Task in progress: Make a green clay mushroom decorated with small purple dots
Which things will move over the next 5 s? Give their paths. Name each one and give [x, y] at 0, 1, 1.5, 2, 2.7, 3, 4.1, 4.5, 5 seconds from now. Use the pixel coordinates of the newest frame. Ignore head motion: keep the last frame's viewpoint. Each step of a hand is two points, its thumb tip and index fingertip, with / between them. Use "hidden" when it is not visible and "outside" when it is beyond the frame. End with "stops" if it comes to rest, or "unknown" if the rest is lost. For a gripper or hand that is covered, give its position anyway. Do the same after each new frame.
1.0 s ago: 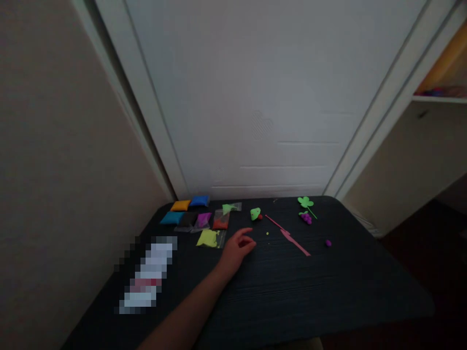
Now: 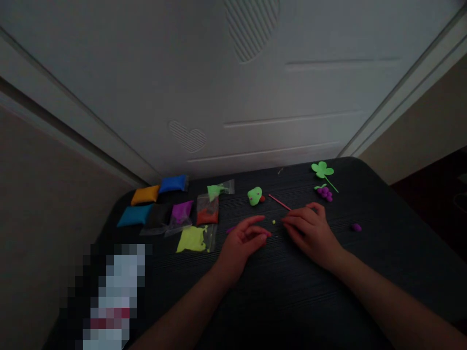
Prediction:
right hand: [290, 227]/[282, 222] [291, 243]/[281, 236] [289, 233]/[283, 232] [288, 230]/[286, 234] [290, 233]/[283, 235] [291, 232]/[283, 235] [290, 224]/[283, 222] [292, 249]/[277, 238] [298, 241]/[283, 234]

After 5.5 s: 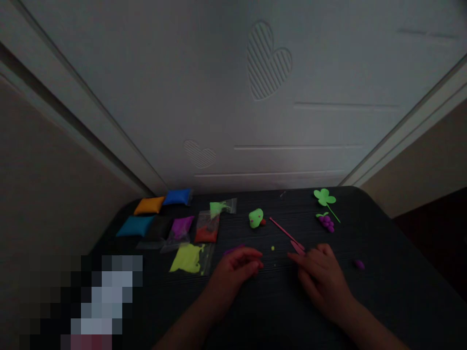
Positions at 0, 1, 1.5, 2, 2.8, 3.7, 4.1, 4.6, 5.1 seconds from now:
tiny bit of purple clay: [287, 255] [292, 253] [292, 250] [292, 251] [286, 263] [276, 264] stops
right hand: [303, 271]/[289, 259] [306, 267]/[293, 256] [305, 265]/[292, 251] [305, 266]/[292, 251] [298, 272]/[285, 267] [290, 280]/[276, 264] [290, 279]/[277, 267] [291, 279]/[276, 264] [292, 278]/[276, 262]

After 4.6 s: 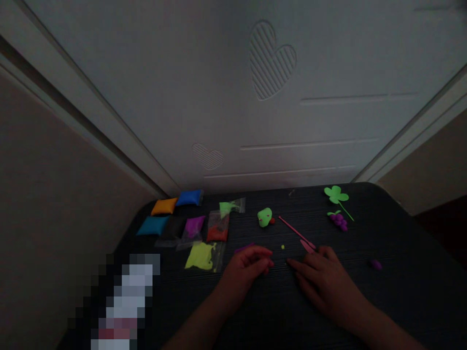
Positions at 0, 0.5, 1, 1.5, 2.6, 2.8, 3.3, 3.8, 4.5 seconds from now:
right hand: [301, 276]/[285, 261] [302, 275]/[286, 259] [302, 275]/[287, 259] [304, 274]/[290, 262] [313, 267]/[306, 267] [315, 264]/[311, 267] [312, 268]/[305, 268] [300, 280]/[286, 264] [298, 283]/[284, 267]

